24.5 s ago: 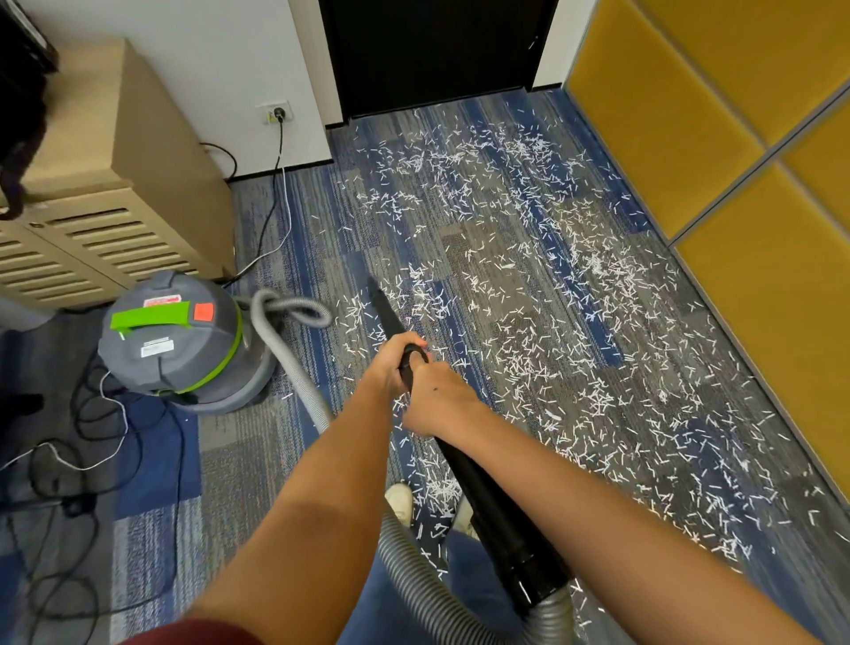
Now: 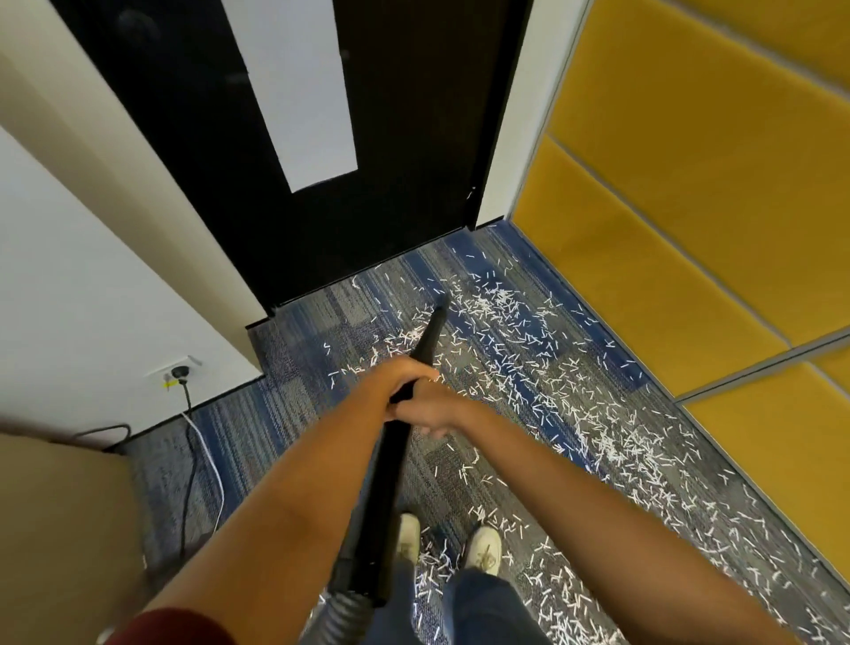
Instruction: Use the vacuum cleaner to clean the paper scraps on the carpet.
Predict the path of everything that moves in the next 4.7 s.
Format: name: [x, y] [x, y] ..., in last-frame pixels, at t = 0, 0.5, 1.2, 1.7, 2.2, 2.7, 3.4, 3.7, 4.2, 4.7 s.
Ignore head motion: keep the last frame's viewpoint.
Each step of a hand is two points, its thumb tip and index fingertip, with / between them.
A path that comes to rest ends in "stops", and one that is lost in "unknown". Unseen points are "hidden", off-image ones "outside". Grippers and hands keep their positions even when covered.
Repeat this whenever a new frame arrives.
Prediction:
black vacuum wand: [396, 432] [365, 380] [408, 322] [395, 332] [435, 288] [515, 279] [324, 512] outside outside outside
gray ribbed vacuum hose: [339, 622] [44, 572] [270, 368] [229, 378] [225, 325] [328, 222] [58, 433] outside outside outside
right hand: [383, 413]/[400, 412] [420, 390]/[402, 342] [443, 383]/[448, 356] [431, 377]/[433, 345] [447, 351]/[459, 299] [470, 334]/[497, 284] [323, 577]/[325, 487] outside/[246, 636] outside [282, 612]/[329, 470]

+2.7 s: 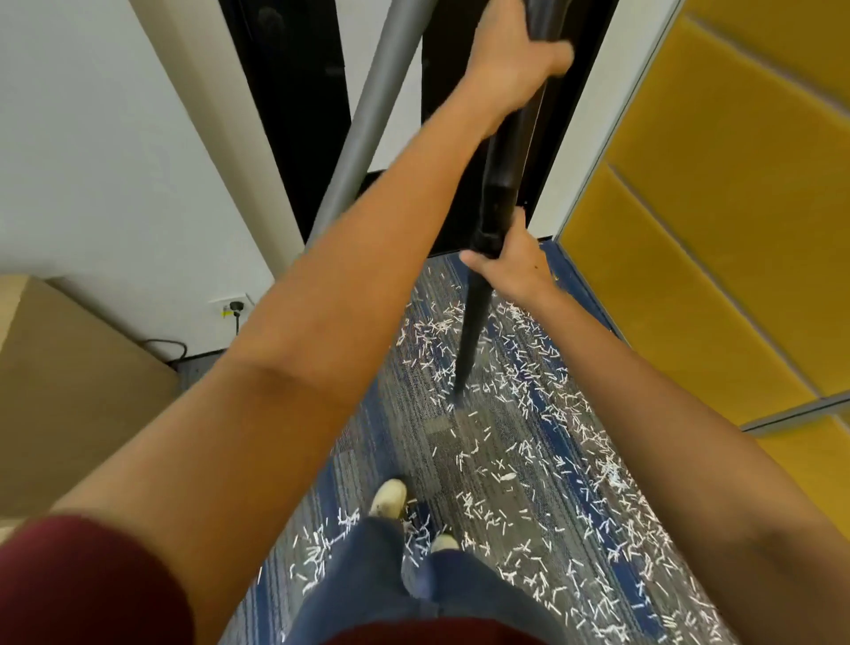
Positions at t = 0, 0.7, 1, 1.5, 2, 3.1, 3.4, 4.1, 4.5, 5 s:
black vacuum wand: [498, 206] [316, 304] [224, 384] [216, 412] [109, 535] outside outside outside outside [231, 606]
gray ribbed vacuum hose: [365, 133] [183, 180] [115, 85] outside [133, 380] [413, 415] [404, 430] [462, 532] [490, 522] [495, 526]
left hand: [553, 68]/[528, 25] [331, 194]/[278, 82] [220, 293]/[190, 120] [243, 361]/[175, 273] [132, 450]/[75, 388] [6, 446]/outside outside unknown
right hand: [460, 255]/[492, 223] [307, 385]/[324, 328] [253, 469]/[247, 396] [226, 484]/[245, 408] [274, 384]/[328, 306] [385, 470]/[418, 390] [372, 471]/[428, 401] [436, 543]/[545, 496] [432, 562]/[508, 522] [431, 559]/[524, 513]

